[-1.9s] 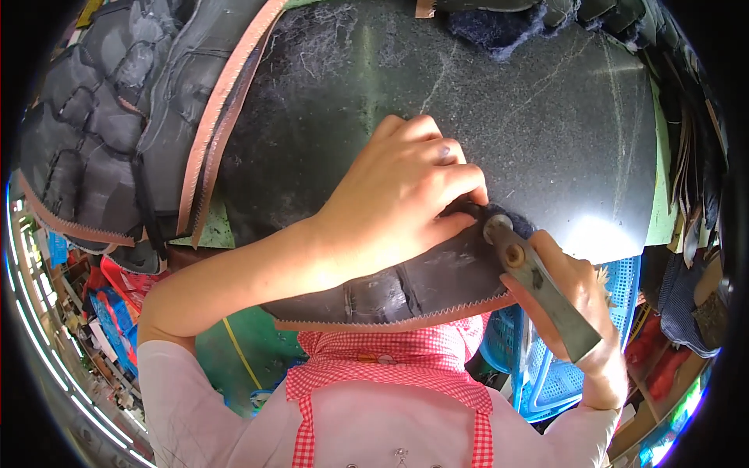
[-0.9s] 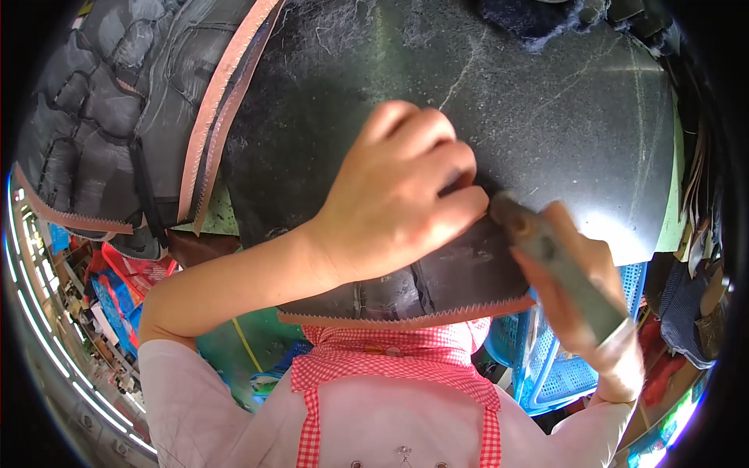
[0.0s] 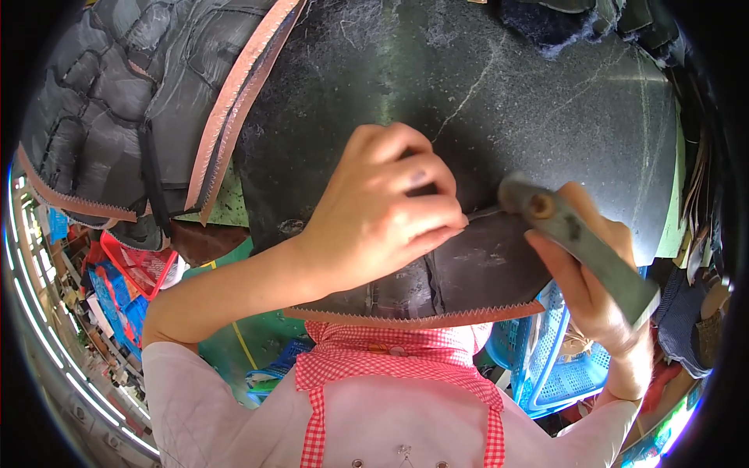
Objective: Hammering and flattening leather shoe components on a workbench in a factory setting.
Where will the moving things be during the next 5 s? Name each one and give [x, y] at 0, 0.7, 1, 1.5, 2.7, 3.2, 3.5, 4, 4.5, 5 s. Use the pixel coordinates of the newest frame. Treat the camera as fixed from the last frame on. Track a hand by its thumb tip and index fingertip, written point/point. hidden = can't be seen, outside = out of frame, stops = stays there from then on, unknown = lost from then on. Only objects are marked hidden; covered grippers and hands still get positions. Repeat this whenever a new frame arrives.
metal hammer with wooden handle: [569, 230] [522, 257] [509, 265] [496, 272] [499, 227] [470, 236] [455, 239] [433, 228] [410, 240] [641, 218]
black leather shoe upper with brown trim: [410, 269] [396, 270] [396, 269] [394, 275] [384, 275] [381, 273] [383, 276] [367, 275] [367, 282] [503, 265]
left hand: [436, 232]/[448, 217] [420, 227]/[433, 216] [409, 225]/[427, 209] [397, 232]/[412, 218] [375, 237]/[383, 225] [365, 233]/[369, 222] [355, 237]/[357, 226] [337, 239]/[333, 229] [336, 242]/[333, 233] [458, 225]/[482, 209]
right hand: [533, 242]/[540, 230] [496, 269]/[495, 240] [490, 260]/[493, 247] [474, 258]/[475, 244] [458, 237]/[463, 219] [440, 248]/[445, 220] [422, 254]/[424, 236] [417, 247]/[411, 227] [395, 251]/[391, 237] [586, 243]/[587, 224]

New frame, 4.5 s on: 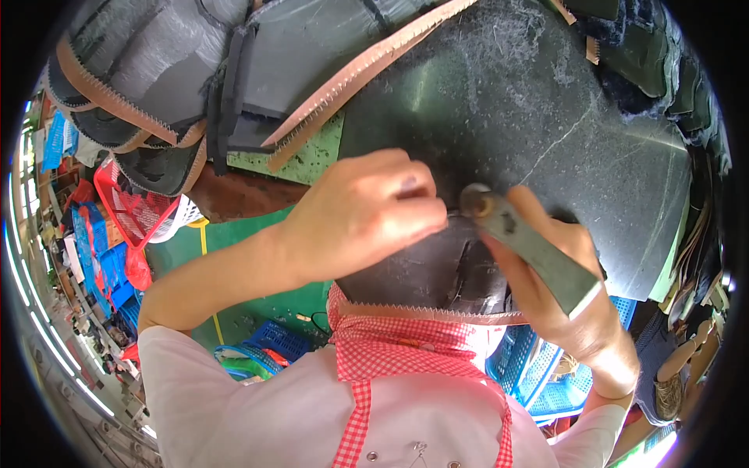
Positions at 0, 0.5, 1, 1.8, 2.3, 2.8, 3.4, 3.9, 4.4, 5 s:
metal hammer with wooden handle: [515, 234] [661, 250] [590, 263] [570, 257] [569, 254] [571, 252] [563, 243] [699, 135] hidden hidden
black leather shoe upper with brown trim: [474, 267] [572, 267] [563, 272] [554, 271] [552, 268] [543, 265] [546, 268] [589, 239] outside outside
stack of black leather shoe uppers: [658, 61] [658, 61] [658, 61] [658, 61] [658, 61] [658, 61] [658, 61] [658, 61] outside hidden
left hand: [422, 225]/[428, 215] [536, 231]/[564, 221] [515, 231]/[536, 229] [487, 216]/[510, 205] [493, 212]/[508, 203] [483, 222]/[496, 210] [487, 226]/[498, 217] [510, 253]/[559, 233] [316, 55]/[360, 5] unknown
right hand: [496, 242]/[499, 229] [622, 262]/[623, 249] [571, 264]/[582, 250] [552, 264]/[550, 240] [545, 259]/[551, 237] [553, 245]/[557, 233] [544, 254]/[551, 234] [672, 119]/[669, 111] unknown

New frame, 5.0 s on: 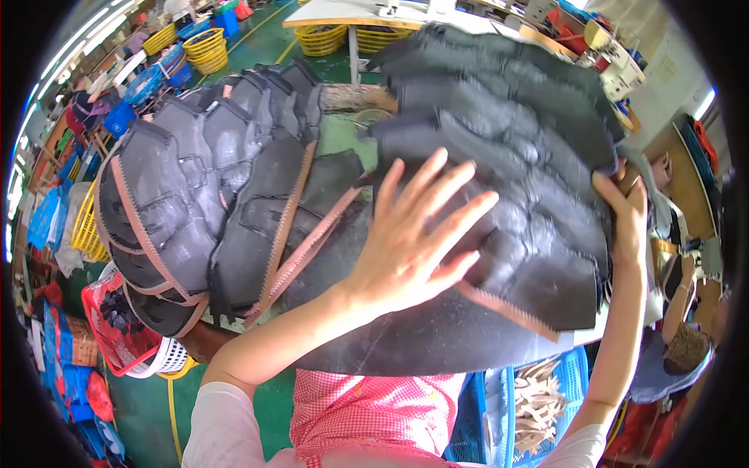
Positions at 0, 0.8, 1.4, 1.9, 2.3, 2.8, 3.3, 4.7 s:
metal hammer with wooden handle: [630, 175] [527, 235] [508, 281] [519, 346] [485, 384] [498, 360] [498, 342] [463, 362]
black leather shoe upper with brown trim: hidden [537, 327] [485, 369] [394, 356] [388, 368] stops
stack of black leather shoe uppers: [509, 175] [497, 206] [487, 226] [490, 270] stops
left hand: [465, 256]/[490, 198] [511, 365]/[526, 360] [451, 424]/[479, 419] [340, 334]/[367, 319] [445, 337]/[452, 330] [436, 340]/[446, 336] [431, 346]/[436, 338] [403, 343]/[412, 339]
right hand: [593, 171]/[603, 160] [511, 245]/[530, 230] [499, 285]/[499, 280] [495, 355]/[502, 340] [476, 387]/[480, 370] [483, 361]/[490, 347] [480, 351]/[481, 337] [450, 364]/[449, 350]

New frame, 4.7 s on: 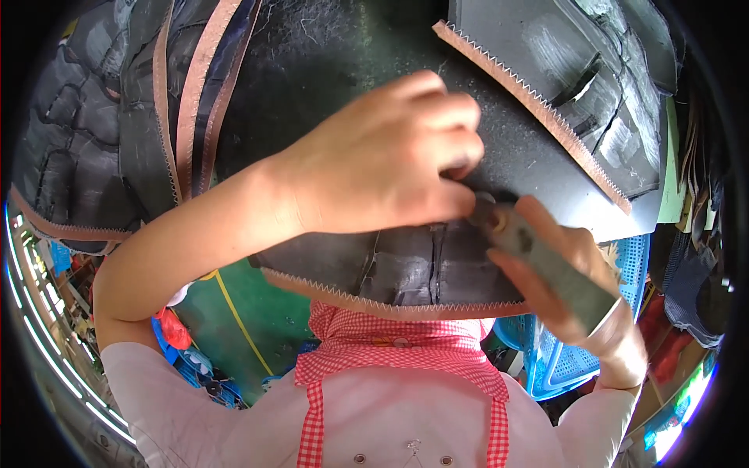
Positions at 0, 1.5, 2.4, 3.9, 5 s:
metal hammer with wooden handle: [535, 252] [518, 236] [462, 236] [547, 228] [496, 235]
black leather shoe upper with brown trim: [404, 257] [400, 266] [393, 259] [504, 250] [484, 252]
left hand: [430, 202]/[444, 197] [397, 214]/[411, 206] [364, 202]/[366, 179] [436, 213]/[450, 200] [397, 209]/[400, 194]
right hand: [512, 252]/[511, 223] [481, 247]/[473, 212] [437, 241]/[436, 222] [538, 224]/[534, 192] [467, 247]/[460, 219]

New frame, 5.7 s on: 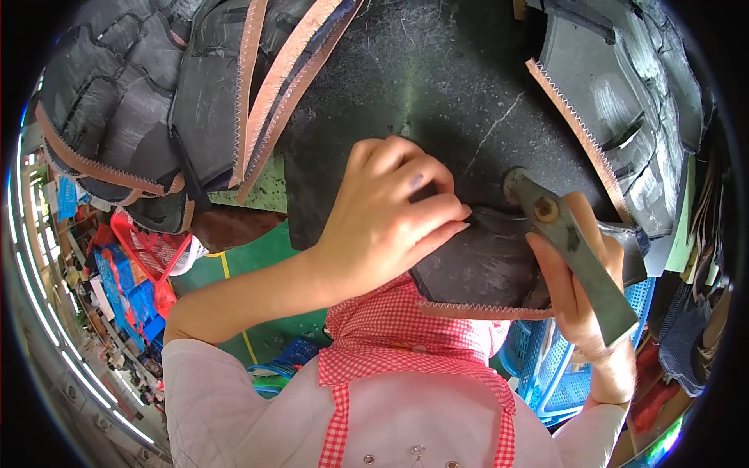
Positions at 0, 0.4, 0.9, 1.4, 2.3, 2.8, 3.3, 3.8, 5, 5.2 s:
metal hammer with wooden handle: [566, 238] [544, 228] [676, 161] [703, 171] [700, 165] [584, 290] [598, 262] [571, 270] [579, 224] [557, 241]
black leather shoe upper with brown trim: [527, 267] [525, 269] [561, 281] [197, 70] stops
black leather shoe upper with brown trim: hidden hidden hidden hidden [470, 348] [435, 271] [433, 269] [429, 273] [429, 266] [431, 263]
stack of black leather shoe uppers: [630, 105] [630, 105] [630, 105] [622, 68] [602, 61] [635, 106] stops
left hand: [447, 226]/[452, 214] [450, 236]/[465, 226] [489, 287]/[543, 270] [212, 50]/outside [519, 290]/[521, 265] [506, 216]/[538, 196] [503, 221]/[519, 221] [498, 216]/[510, 211] [453, 218]/[465, 209] [451, 213]/[465, 208]
right hand: [531, 239]/[533, 219] [519, 250]/[523, 224] [641, 162]/[631, 151] [683, 157]/[692, 158] [686, 135]/[688, 140] [559, 291]/[569, 270] [573, 266]/[583, 253] [559, 261]/[565, 246] [548, 244]/[546, 219] [529, 256]/[528, 238]

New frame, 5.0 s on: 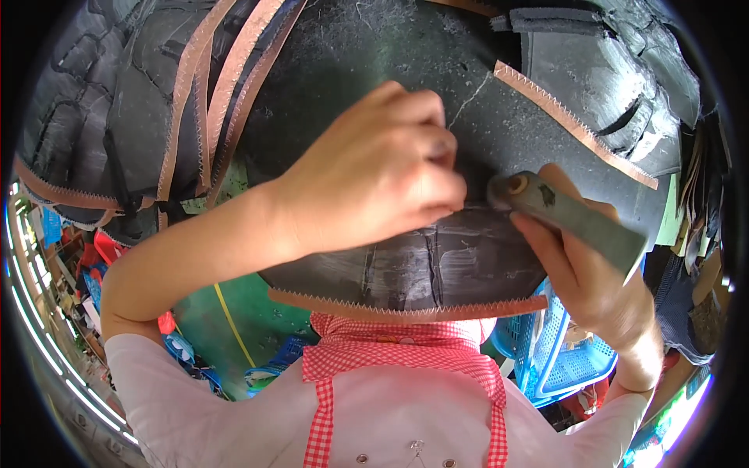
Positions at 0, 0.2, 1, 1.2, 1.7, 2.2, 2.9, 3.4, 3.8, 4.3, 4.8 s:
metal hammer with wooden handle: [558, 207] [537, 225] [497, 259] [515, 229] [489, 245] [461, 245] [447, 222] [474, 211] [648, 214] [570, 213] [530, 244]
black leather shoe upper with brown trim: [404, 260] [404, 258] [400, 268] [402, 262] [402, 262] [395, 261] [398, 261] [401, 261] [534, 244] [531, 256] [520, 259]
left hand: [424, 209]/[436, 198] [422, 203]/[435, 197] [408, 224]/[419, 208] [393, 217]/[405, 192] [389, 212]/[395, 196] [370, 212]/[376, 198] [347, 225]/[349, 213] [345, 233]/[333, 226] [488, 206]/[491, 197] [446, 212]/[465, 198] [438, 208]/[450, 193]
right hand: [527, 230]/[523, 204] [508, 243]/[505, 224] [475, 252]/[473, 219] [482, 242]/[482, 224] [472, 238]/[460, 215] [449, 238]/[444, 216] [420, 230]/[413, 205] [445, 220]/[437, 194] [620, 208]/[621, 188] [530, 249]/[533, 206] [502, 253]/[499, 215]

